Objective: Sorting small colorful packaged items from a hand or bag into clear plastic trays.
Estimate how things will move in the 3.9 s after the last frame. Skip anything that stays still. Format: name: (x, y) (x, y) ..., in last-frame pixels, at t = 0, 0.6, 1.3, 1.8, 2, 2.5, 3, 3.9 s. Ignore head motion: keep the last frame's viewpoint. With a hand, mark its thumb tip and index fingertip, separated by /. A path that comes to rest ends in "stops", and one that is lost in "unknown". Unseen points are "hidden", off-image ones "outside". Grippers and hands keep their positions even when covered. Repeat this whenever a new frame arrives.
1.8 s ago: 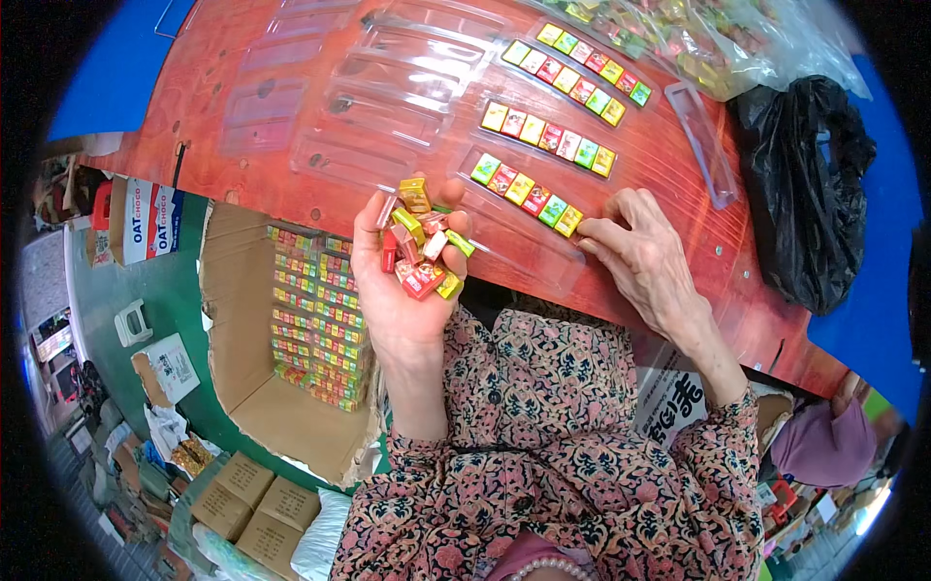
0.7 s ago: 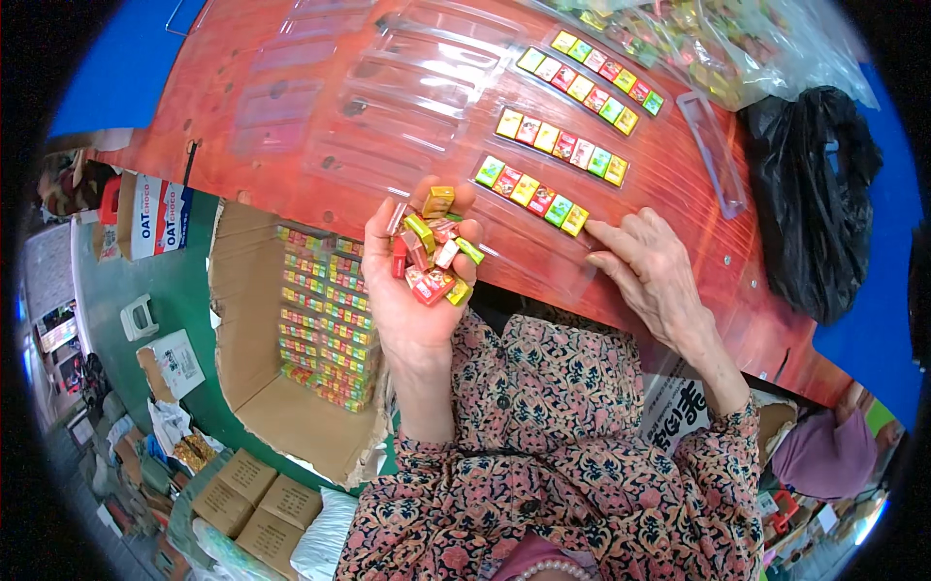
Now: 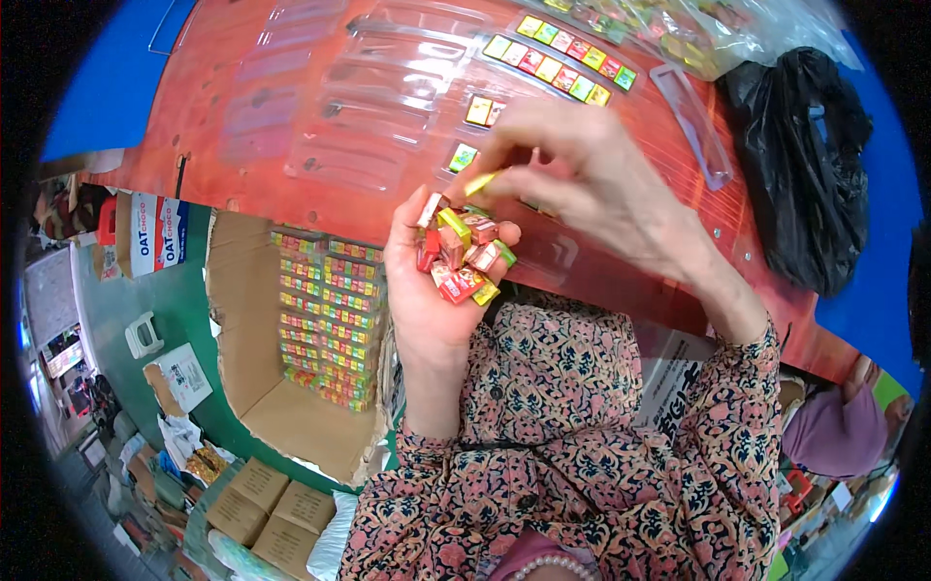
handful of colorful wrapped candies: (461, 254) (416, 253) (405, 257) (401, 259) (401, 256) (403, 257) (403, 257) (415, 254)
clear plastic tray of mixed candies: (509, 183) (509, 183) (506, 183) (537, 199) (546, 206) (555, 209) (553, 217) (549, 215)
yellow wrapped candy: (479, 183) (567, 215) (505, 189) (508, 180) (515, 176) (532, 180) (505, 178) (499, 191)
yellow wrapped candy: (484, 292) (441, 289) (433, 291) (429, 290) (428, 289) (430, 291) (432, 289) (441, 290)
left hand: (412, 190)/(470, 176) (367, 204)/(410, 171) (358, 211)/(396, 177) (355, 213)/(392, 179) (351, 211)/(391, 176) (352, 212)/(391, 178) (357, 211)/(393, 178) (366, 209)/(407, 176)
right hand: (502, 184)/(500, 167) (580, 202)/(584, 191) (503, 174)/(465, 147) (498, 164)/(490, 157) (505, 161)/(493, 158) (529, 168)/(504, 166) (509, 167)/(517, 157) (529, 207)/(512, 183)

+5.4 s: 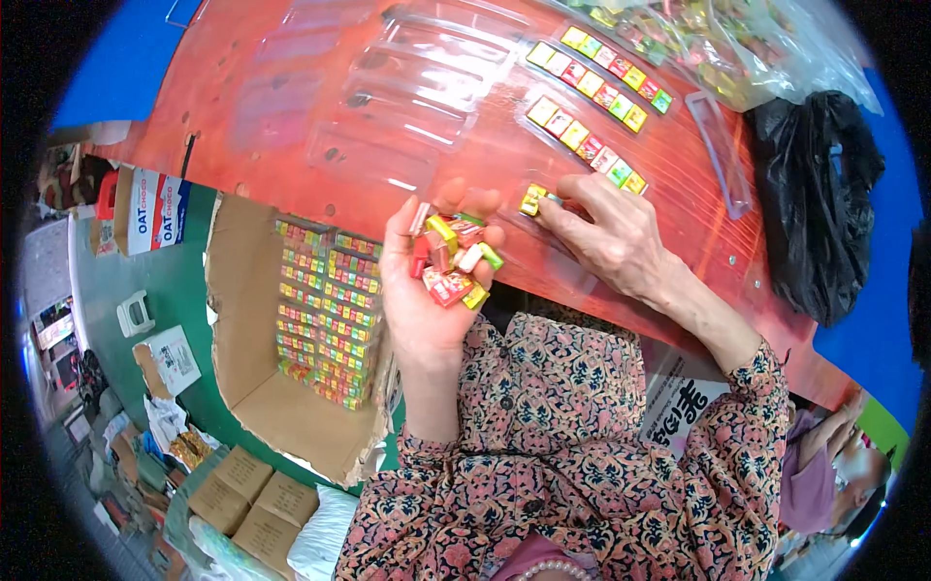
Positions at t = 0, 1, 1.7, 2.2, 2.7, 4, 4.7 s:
handful of colorful wrapped candies: (451, 260) (453, 255) (479, 230) (454, 236) (491, 247) (489, 269) (493, 262)
clear plastic tray of mixed candies: (579, 228) (584, 224) (562, 174) (571, 163) (580, 155) stops
clear plastic tray: (532, 259) (532, 259) (532, 259) (552, 216) (567, 209) (538, 214) (538, 214)
yellow wrapped candy: (532, 199) (536, 192) (510, 146) (520, 133) stops
yellow wrapped candy: (474, 296) (475, 294) (502, 265) (482, 271) (514, 286) (514, 308) (521, 315)
left hand: (403, 203)/(455, 179) (407, 200)/(458, 176) (430, 176)/(479, 157) (402, 187)/(446, 156) (444, 190)/(495, 173) (447, 213)/(494, 205) (448, 221)/(491, 202)
right hand: (556, 222)/(554, 207) (602, 199)/(607, 183) (619, 238)/(616, 206) (579, 274)/(578, 234) (596, 258)/(597, 202) (530, 237)/(532, 206) (497, 277)/(476, 255)

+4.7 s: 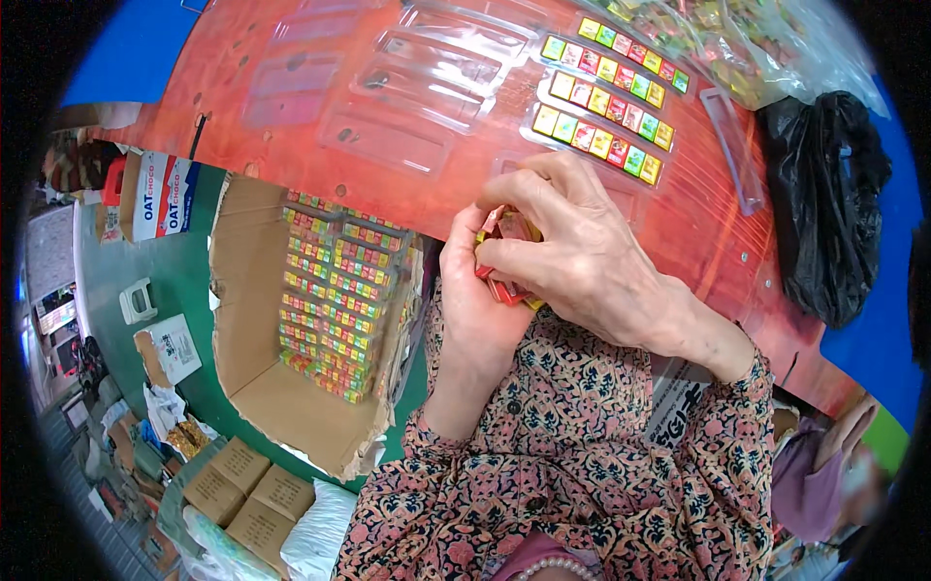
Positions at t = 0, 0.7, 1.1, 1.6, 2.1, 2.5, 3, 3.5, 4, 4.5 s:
handful of colorful wrapped candies: (506, 247) (494, 267) (495, 264) (485, 255) (497, 262) (494, 263) (495, 262) (495, 264) (493, 275) (490, 277)
red wrapped candy: hidden (501, 295) (501, 292) (565, 248) (630, 202) (517, 191) (534, 199) hidden hidden hidden
pink wrapped candy: hidden (488, 247) (490, 244) (489, 239) (486, 243) (484, 245) (483, 243) (494, 242) (530, 171) (501, 193)
yellow wrapped candy: (534, 302) (516, 307) (517, 303) (516, 301) (515, 298) (513, 298) (514, 297) (521, 297) (512, 309) (508, 310)
left hand: (462, 204)/(506, 186) (454, 214)/(504, 206) (454, 211)/(506, 200) (457, 209)/(503, 196) (455, 209)/(502, 199) (453, 209)/(499, 200) (454, 208)/(502, 196) (457, 208)/(494, 195) (453, 223)/(501, 212) (450, 224)/(497, 212)
right hand: (510, 261)/(491, 236) (586, 201)/(587, 183) (569, 209)/(568, 191) (517, 305)/(504, 285) (623, 222)/(628, 184) (547, 210)/(524, 182) (564, 200)/(540, 182) (512, 269)/(506, 218) (542, 190)/(542, 147) (522, 202)/(517, 176)

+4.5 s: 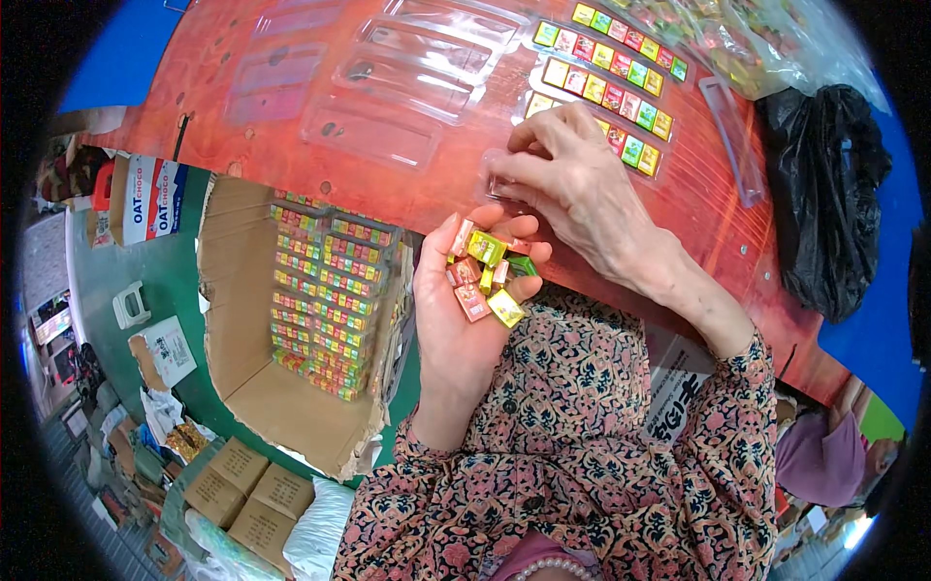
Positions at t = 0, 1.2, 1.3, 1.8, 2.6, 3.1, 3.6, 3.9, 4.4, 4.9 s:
handful of colorful wrapped candies: (486, 273) (480, 264) (487, 266) (498, 274) (520, 272) (498, 281) stops
green wrapped candy: (521, 266) (518, 249) (523, 252) (521, 255) (546, 257) (622, 210) (587, 211) (591, 217) hidden hidden
yellow-green wrapped candy: (486, 247) (471, 242) (479, 246) (498, 255) (522, 259) (509, 257) (516, 250) (517, 248) (508, 242) (531, 258)
yellow wrapped candy: (505, 308) (505, 301) (508, 303) (522, 311) (540, 314) (516, 319) stops
left hand: (443, 218)/(493, 205) (430, 217)/(476, 201) (435, 219)/(481, 203) (456, 223)/(499, 210) (476, 223)/(529, 202) (453, 231)/(499, 212) (456, 227)/(507, 204) (456, 224)/(510, 200) (455, 225)/(499, 204) (466, 223)/(515, 207)
right hand: (519, 194)/(513, 166) (543, 279)/(542, 236) (544, 278)/(546, 252) (551, 287)/(537, 262) (558, 278)/(562, 248) (640, 221)/(636, 203) (606, 210)/(599, 191) (605, 221)/(601, 201) (536, 251)/(529, 214) (552, 259)/(557, 232)

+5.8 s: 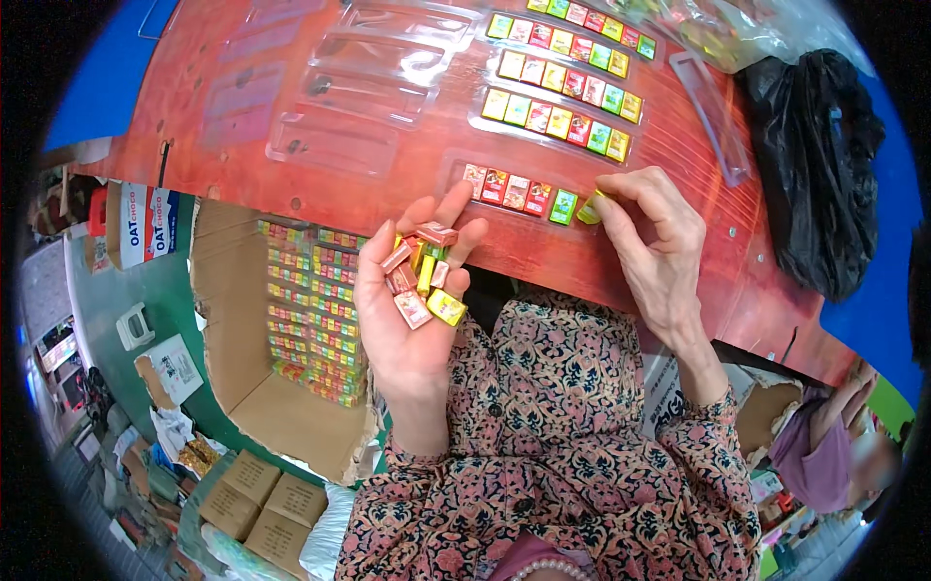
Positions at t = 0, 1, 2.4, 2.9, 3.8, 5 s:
handful of colorful wrapped candies: (422, 273) (437, 256) (442, 256) (442, 259) (442, 255) (425, 261)
clear plastic tray: (529, 198) (527, 193) (529, 205) (541, 205) (545, 217) (538, 203)
pink wrapped candy: (474, 180) (475, 171) (485, 172) (491, 176) (504, 182) hidden
yellow-green wrapped candy: (591, 209) (570, 215) (571, 234) (575, 238) (585, 246) hidden
yellow wrapped candy: (445, 306) (460, 288) (465, 290) (464, 293) (463, 284) (483, 171)
left hand: (377, 227)/(424, 199) (387, 206)/(437, 173) (393, 205)/(443, 171) (398, 210)/(444, 181) (400, 205)/(441, 179) (391, 223)/(424, 200)
right hand: (606, 201)/(608, 187) (586, 221)/(593, 203) (587, 236)/(596, 218) (584, 253)/(518, 177) (588, 247)/(520, 184) (508, 198)/(507, 183)

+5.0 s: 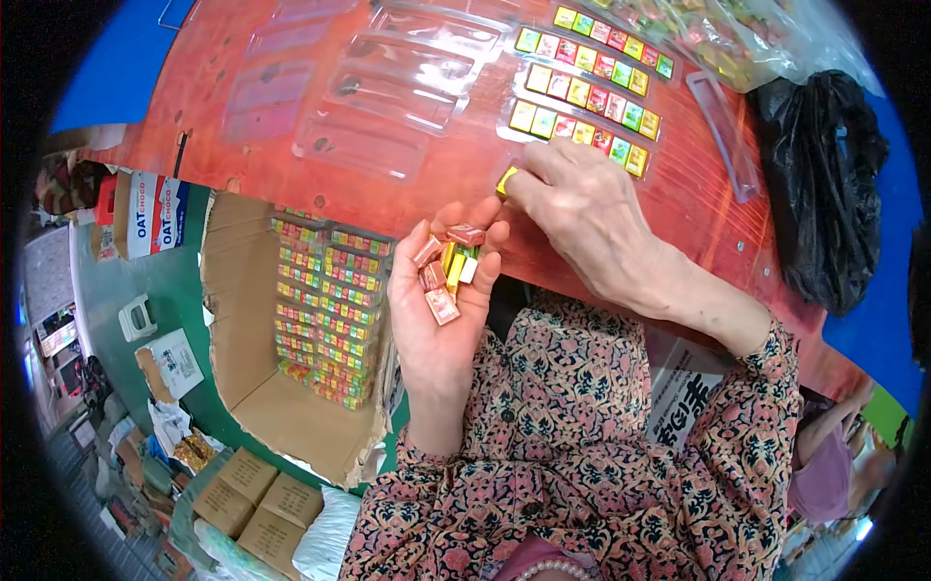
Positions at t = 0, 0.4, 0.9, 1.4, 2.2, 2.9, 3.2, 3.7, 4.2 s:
handful of colorful wrapped candies: (448, 267) (451, 270) (446, 211) (430, 183) (375, 123) (411, 110) (423, 105) (400, 124) (406, 125)
clear plastic tray: (559, 215) (563, 211) (576, 203) (590, 194) stops
yellow wrapped candy: (508, 182) (514, 179) (536, 169) stops
left hand: (415, 228)/(449, 207) (413, 233)/(447, 210) (404, 170)/(457, 131) (396, 137)/(437, 109) (330, 97)/(379, 52) (374, 81)/(398, 46) (386, 80)/(413, 45) (368, 95)/(403, 63) (373, 99)/(408, 68)
right hand: (530, 209)/(531, 194) (521, 229)/(524, 201) (541, 171)/(524, 123) (499, 28)/(484, 14) (482, 23)/(489, 7) (413, 69)/(405, 53) (420, 71)/(421, 65) outside (482, 11)/(476, 3)

